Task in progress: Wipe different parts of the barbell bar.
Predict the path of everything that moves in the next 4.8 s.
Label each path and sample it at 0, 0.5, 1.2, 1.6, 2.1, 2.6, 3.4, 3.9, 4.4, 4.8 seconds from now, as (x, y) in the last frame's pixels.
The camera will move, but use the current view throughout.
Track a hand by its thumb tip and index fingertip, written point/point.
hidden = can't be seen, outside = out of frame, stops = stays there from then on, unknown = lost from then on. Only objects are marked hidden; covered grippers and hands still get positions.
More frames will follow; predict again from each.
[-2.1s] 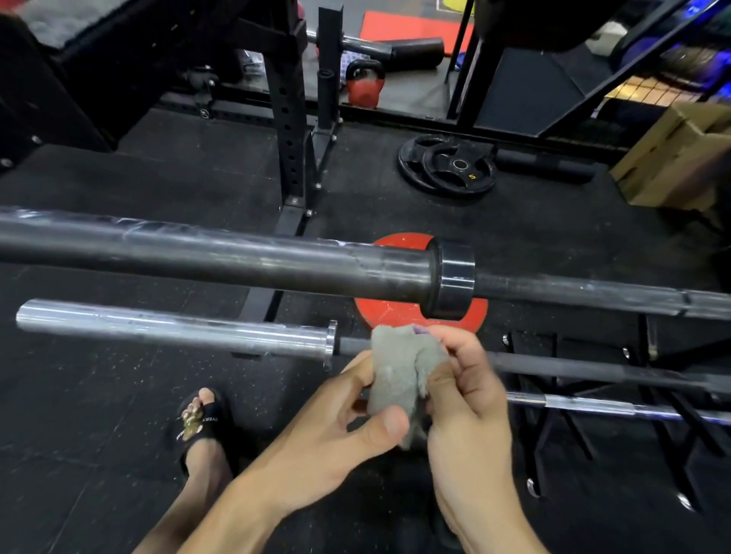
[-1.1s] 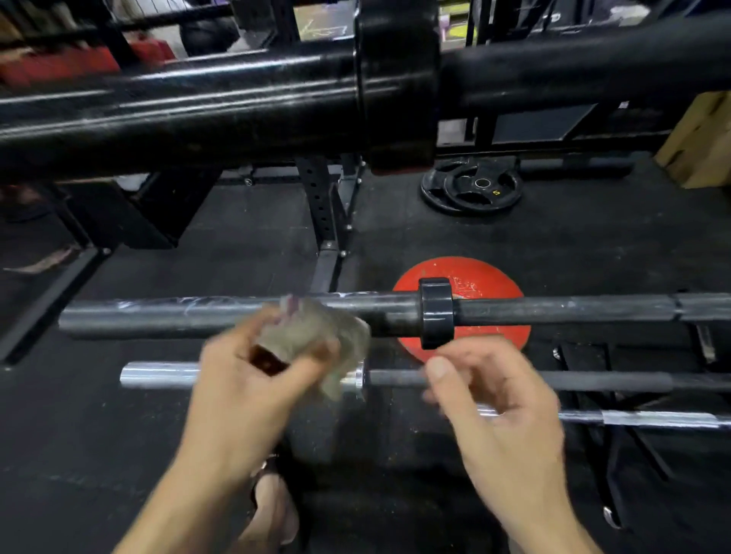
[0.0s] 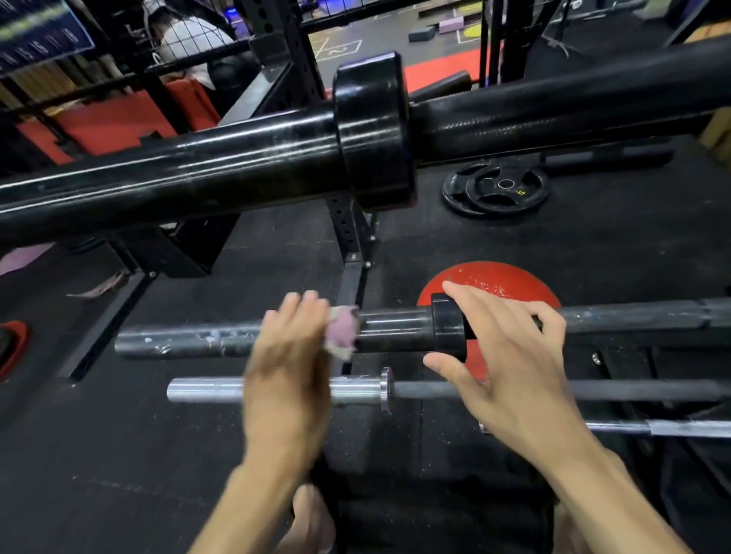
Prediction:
grey and pink cleaning cloth: (338, 330) (330, 317) (408, 313) (425, 307) (416, 312) (421, 312) (422, 310) (421, 312) (406, 322) (251, 320)
left hand: (319, 348)/(322, 303) (299, 348)/(303, 294) (383, 325)/(390, 290) (405, 320)/(410, 301) (396, 324)/(428, 303) (404, 317)/(430, 295) (399, 312)/(425, 292) (398, 320)/(425, 298) (408, 357)/(422, 325) (225, 356)/(241, 324)
right hand: (430, 348)/(447, 292) (428, 349)/(444, 292) (429, 371)/(445, 296) (429, 364)/(447, 298) (435, 335)/(452, 286) (448, 325)/(454, 274) (455, 319)/(448, 275) (443, 338)/(443, 286) (437, 329)/(436, 284) (439, 320)/(433, 293)

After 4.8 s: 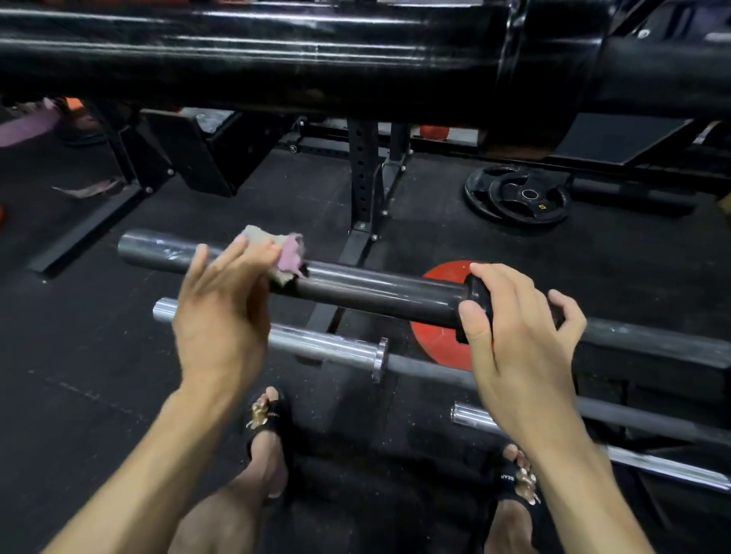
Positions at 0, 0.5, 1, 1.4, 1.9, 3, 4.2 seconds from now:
grey and pink cleaning cloth: (278, 251) (304, 251) (370, 273) (424, 283) (383, 269) (294, 248) (264, 245)
left hand: (243, 281)/(266, 253) (277, 265)/(311, 243) (318, 319)/(367, 274) (389, 325)/(427, 286) (350, 318)/(398, 281) (284, 284)/(316, 256) (246, 286)/(267, 250)
right hand: (479, 297)/(472, 272) (481, 296)/(484, 262) (487, 290)/(479, 267) (463, 312)/(489, 257) (476, 296)/(475, 267) (482, 296)/(491, 257) (475, 293)/(496, 253)

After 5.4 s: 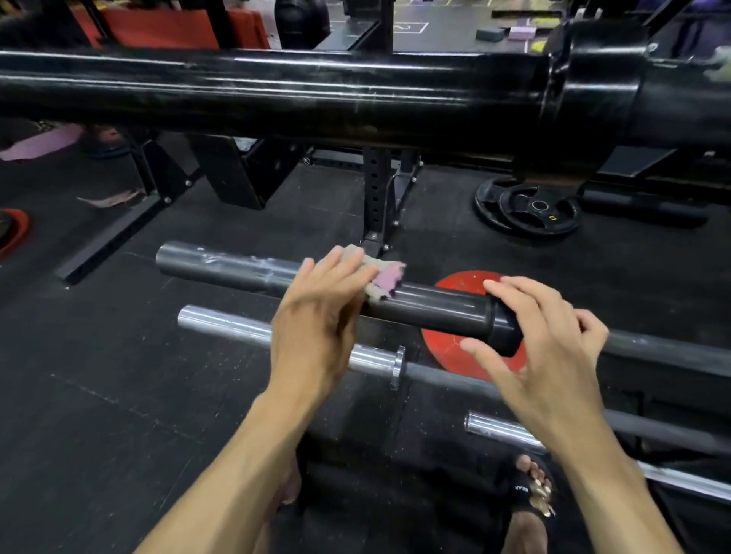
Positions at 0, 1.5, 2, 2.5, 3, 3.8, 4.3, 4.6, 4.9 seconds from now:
grey and pink cleaning cloth: (377, 274) (341, 267) (252, 263) (227, 312) (248, 304) (183, 389) (257, 393) (289, 382) (324, 279)
dark steel barbell sleeve with black collar: (340, 291) (325, 288) (318, 288) stops
left hand: (347, 295)/(372, 270) (332, 312)/(349, 276) (232, 255)/(249, 253) (226, 275)/(242, 281) (158, 321)/(205, 291) (61, 273)/(107, 268) (247, 394)/(253, 347) (279, 357)/(273, 375) (306, 270)/(300, 278)
right hand: (464, 343)/(488, 285) (465, 319)/(480, 290) (396, 321)/(422, 295) (290, 315)/(318, 288) (324, 284)/(296, 288) (255, 279)/(233, 293) (285, 378)/(254, 327) (296, 321)/(309, 342) (336, 243)/(347, 201)

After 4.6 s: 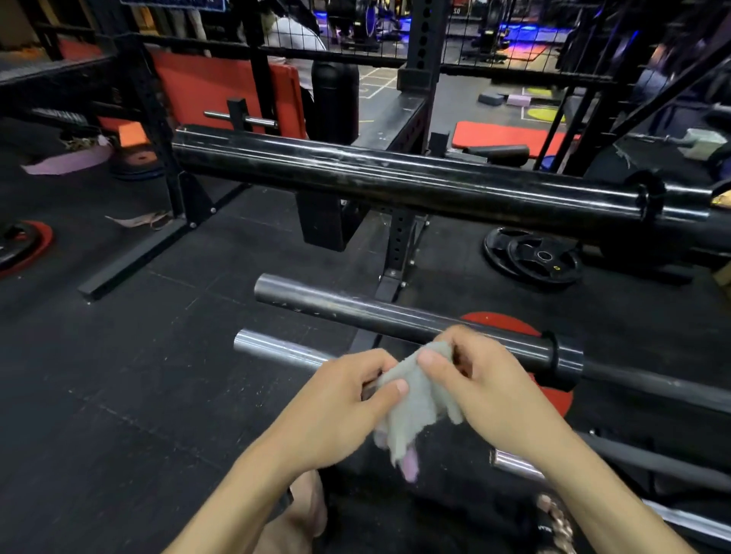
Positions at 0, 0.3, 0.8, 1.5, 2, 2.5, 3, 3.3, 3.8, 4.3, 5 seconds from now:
grey and pink cleaning cloth: (413, 402) (421, 318) (466, 318) (461, 318) (482, 320) (442, 311) (366, 293) (322, 289) (393, 307) (415, 308) (356, 299)
left hand: (402, 381)/(397, 396) (408, 310)/(401, 316) (469, 329)/(445, 306) (453, 321)/(444, 304) (476, 321)/(466, 309) (436, 309)/(426, 301) (355, 296)/(349, 274) (306, 290)/(306, 274) (377, 307)/(378, 299) (401, 308)/(402, 311) (342, 294)/(342, 288)
right hand: (420, 353)/(430, 370) (432, 289)/(440, 256) (526, 315)/(533, 340) (512, 318)/(512, 341) (515, 322)/(508, 341) (505, 330)/(510, 346) (442, 323)/(451, 318) (437, 322)/(450, 332) (433, 336)/(445, 324) (431, 350)/(450, 325) (424, 340)/(442, 310)

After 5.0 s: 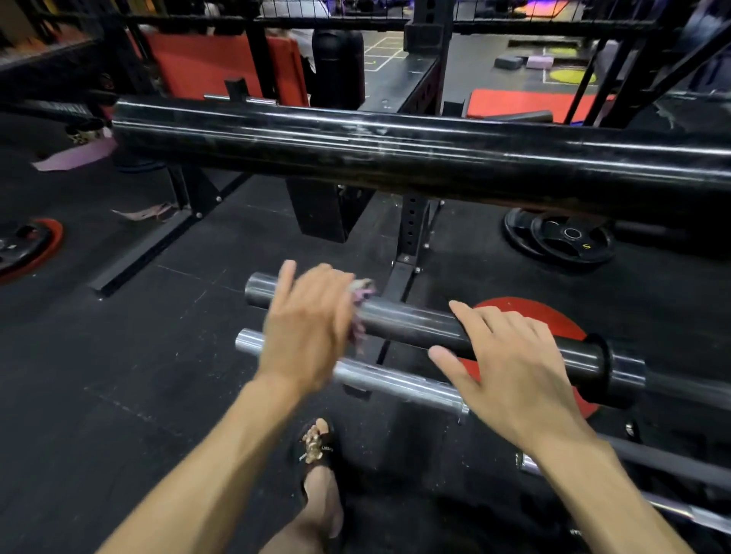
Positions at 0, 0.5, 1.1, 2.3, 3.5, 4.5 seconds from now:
grey and pink cleaning cloth: (359, 299) (389, 302) (427, 308) (415, 306) (466, 315) (279, 277)
left hand: (342, 296)/(344, 287) (373, 296)/(379, 303) (410, 304)/(414, 308) (401, 306)/(405, 304) (457, 327)/(455, 299) (265, 268)/(277, 282)
right hand: (440, 348)/(461, 309) (445, 366)/(459, 320) (451, 366)/(460, 322) (454, 359)/(474, 324) (484, 349)/(484, 298) (471, 355)/(492, 326)

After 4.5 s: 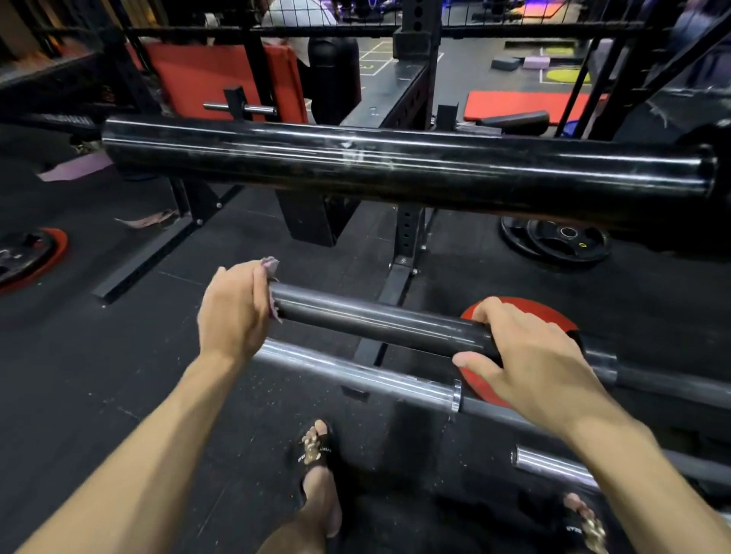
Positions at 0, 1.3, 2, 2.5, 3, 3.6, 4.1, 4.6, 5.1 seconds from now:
grey and pink cleaning cloth: (270, 281) (287, 276) (306, 281) (299, 288) (421, 315) hidden hidden (278, 294) (392, 321)
left hand: (255, 272)/(268, 286) (269, 267)/(277, 299) (297, 284)/(301, 276) (288, 290)/(290, 286) (407, 310)/(411, 304) (490, 316)/(480, 335) (321, 288)/(331, 303) (261, 281)/(281, 303) (460, 316)/(454, 323)
right hand: (452, 353)/(473, 325) (448, 367)/(467, 321) (448, 361)/(466, 321) (446, 351)/(462, 317) (467, 347)/(479, 298) (512, 395)/(534, 345) (457, 343)/(479, 315) (426, 361)/(452, 320) (480, 366)/(497, 305)

